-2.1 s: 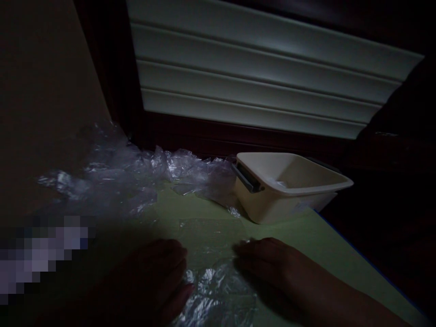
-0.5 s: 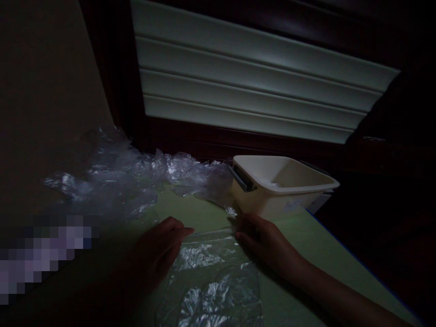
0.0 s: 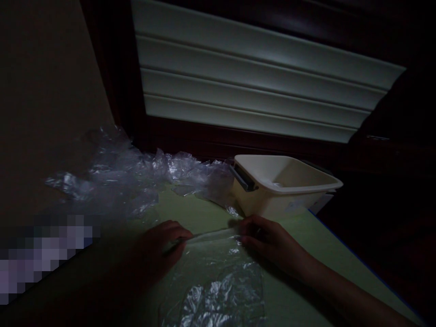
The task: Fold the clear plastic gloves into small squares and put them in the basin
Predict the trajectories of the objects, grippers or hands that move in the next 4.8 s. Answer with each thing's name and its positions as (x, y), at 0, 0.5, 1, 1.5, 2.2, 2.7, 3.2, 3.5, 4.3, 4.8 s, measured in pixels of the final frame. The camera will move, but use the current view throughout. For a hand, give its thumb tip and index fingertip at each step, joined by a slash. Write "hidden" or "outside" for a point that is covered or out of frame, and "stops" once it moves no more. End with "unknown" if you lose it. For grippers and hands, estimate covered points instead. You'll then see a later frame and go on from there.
clear plastic glove: (215, 284) (215, 287) (215, 288) (214, 295) (208, 302) (209, 301) (208, 290) (211, 284) (213, 291) (213, 289)
left hand: (181, 240)/(189, 243) (180, 247)/(191, 255) (169, 252)/(189, 253) (165, 263)/(180, 266) (170, 260)/(179, 264) (163, 261)/(181, 265) (168, 249)/(185, 238) (177, 249)/(182, 253) (177, 248)/(184, 259) (170, 252)/(183, 264)
right hand: (243, 237)/(238, 233) (249, 242)/(241, 246) (249, 248)/(235, 251) (249, 248)/(233, 243) (232, 271)/(212, 261) (248, 246)/(241, 250) (241, 238)/(239, 242) (246, 232)/(244, 236) (249, 248)/(242, 253) (268, 233)/(247, 226)

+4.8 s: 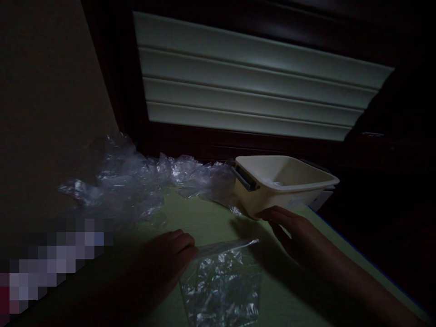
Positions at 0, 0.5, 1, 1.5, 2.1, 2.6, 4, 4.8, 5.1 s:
clear plastic glove: (221, 284) (219, 285) (214, 287) (209, 287) (219, 283) (219, 280) (212, 288) (205, 285) (197, 287)
left hand: (179, 251)/(191, 262) (179, 254)/(192, 265) (193, 253)/(195, 264) (175, 274)/(195, 275) (176, 269)/(196, 269) (171, 270)/(193, 273) (178, 269)/(184, 283) unknown
right hand: (271, 229)/(251, 224) (249, 254)/(228, 238) outside/(215, 273) outside/(208, 257) (263, 303)/(243, 254) (242, 253)/(238, 237) (250, 266)/(236, 261) outside/(204, 280) outside/(194, 276)

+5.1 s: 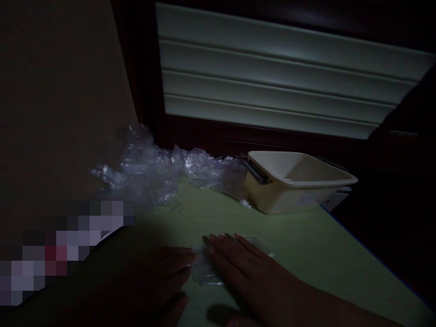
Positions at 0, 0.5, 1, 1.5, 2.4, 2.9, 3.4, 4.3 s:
clear plastic glove: (208, 263) (221, 260) (216, 255) (221, 259) (223, 261) (219, 264) (214, 263) (217, 260)
left hand: (177, 289)/(195, 276) (176, 275)/(186, 278) (188, 265)/(195, 266) (202, 256)/(213, 220) (199, 253)/(210, 262) (207, 256)/(208, 271) (198, 325)/(215, 287) outside/(205, 288)
right hand: outside/(205, 255) (269, 293)/(247, 250) (238, 258)/(230, 243) (247, 259)/(242, 261) (248, 258)/(239, 258) (233, 303)/(215, 284) (232, 306)/(213, 269) (251, 276)/(242, 236)

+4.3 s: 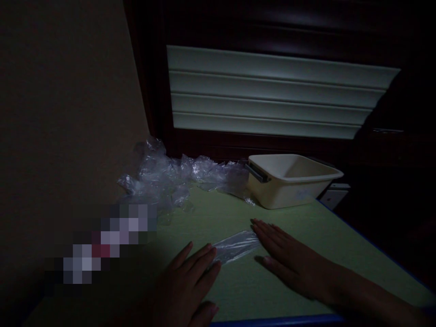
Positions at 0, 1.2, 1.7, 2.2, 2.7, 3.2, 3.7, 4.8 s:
clear plastic glove: (232, 248) (227, 253) (228, 246) (225, 235) (225, 240) stops
right hand: (262, 260)/(251, 228) (244, 262)/(233, 260) (241, 256)/(236, 266) (234, 257)/(234, 254) (237, 253)/(238, 256) (234, 255)/(226, 257) (234, 251)/(229, 252) (235, 246)/(237, 242)

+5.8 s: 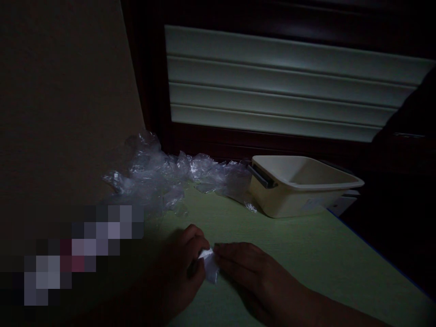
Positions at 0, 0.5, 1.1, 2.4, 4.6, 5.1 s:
clear plastic glove: (210, 264) (209, 259) (234, 304) (245, 237) (267, 184) (263, 183)
left hand: (196, 258)/(210, 257) (190, 266)/(207, 263) (229, 282)/(213, 293) unknown
right hand: (237, 279)/(207, 263) (235, 276)/(206, 261) (234, 277)/(222, 276) (253, 231)/(251, 237) (282, 187)/(277, 184) (273, 186)/(267, 183)

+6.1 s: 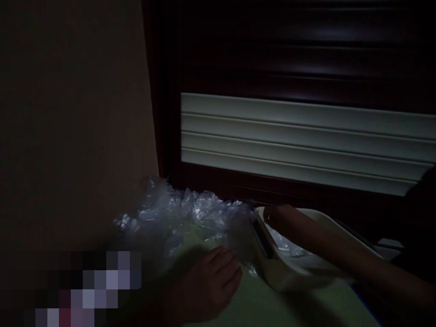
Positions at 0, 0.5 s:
left hand: (235, 282)/(240, 272) (153, 248)/(159, 243)
right hand: (269, 220)/(265, 227) (179, 243)/(178, 233)

